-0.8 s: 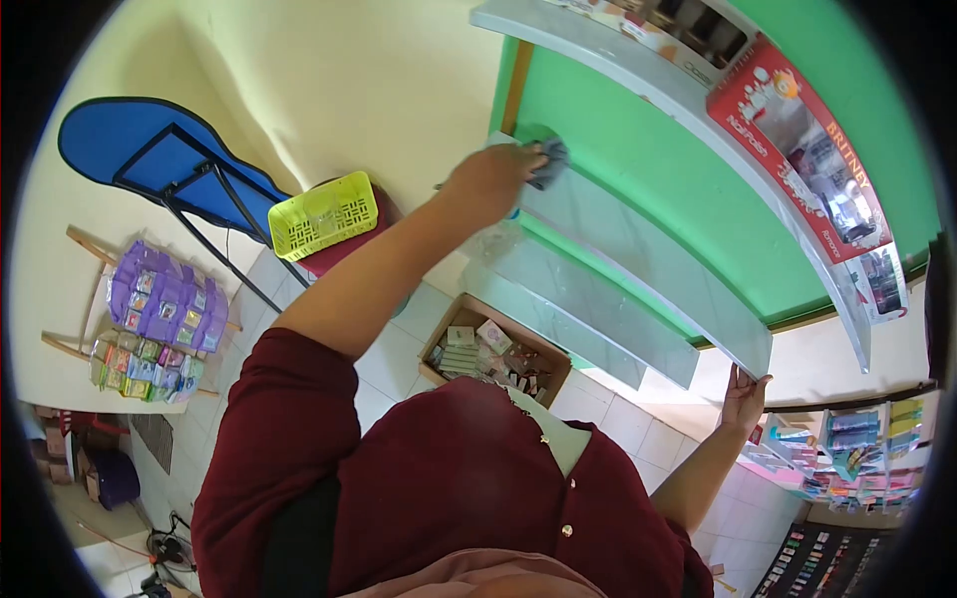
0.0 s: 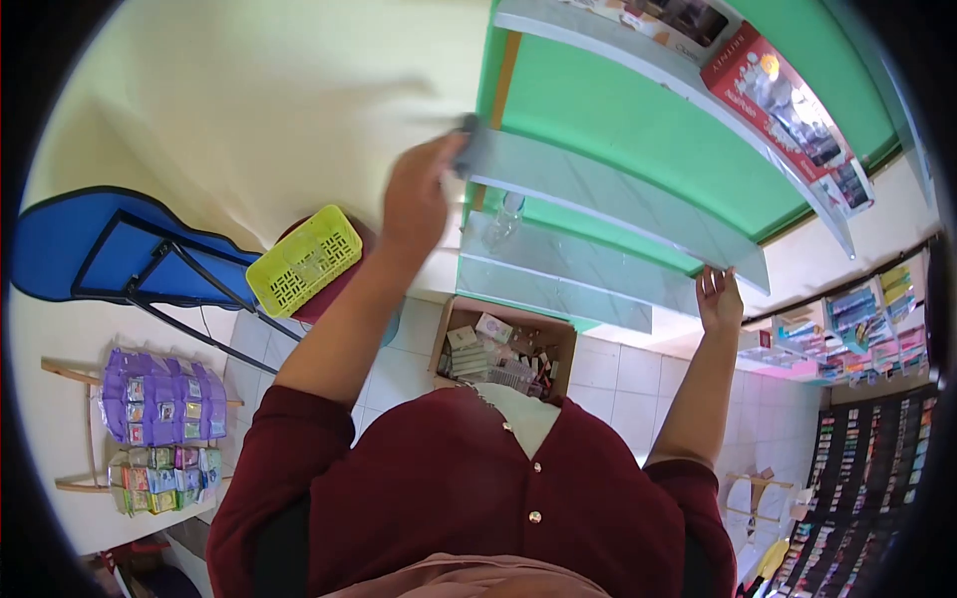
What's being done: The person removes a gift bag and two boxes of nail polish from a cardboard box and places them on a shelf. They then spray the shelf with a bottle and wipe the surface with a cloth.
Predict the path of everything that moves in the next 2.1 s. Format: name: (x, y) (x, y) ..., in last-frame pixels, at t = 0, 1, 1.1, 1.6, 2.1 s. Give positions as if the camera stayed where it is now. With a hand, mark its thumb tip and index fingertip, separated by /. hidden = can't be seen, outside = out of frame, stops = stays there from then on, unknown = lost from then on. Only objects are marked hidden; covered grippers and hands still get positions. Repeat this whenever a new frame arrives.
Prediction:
gray cleaning cloth: (470, 144) (721, 314) (687, 372) (628, 277) (617, 272)
left hand: (438, 174)/(458, 146) (684, 328)/(711, 321) (670, 364)/(693, 355) (606, 283)/(624, 276) (580, 298)/(606, 276)
right hand: (733, 268)/(722, 265) (783, 319)/(747, 291) (781, 327)/(745, 310) (789, 378)/(760, 360) (787, 383)/(761, 356)

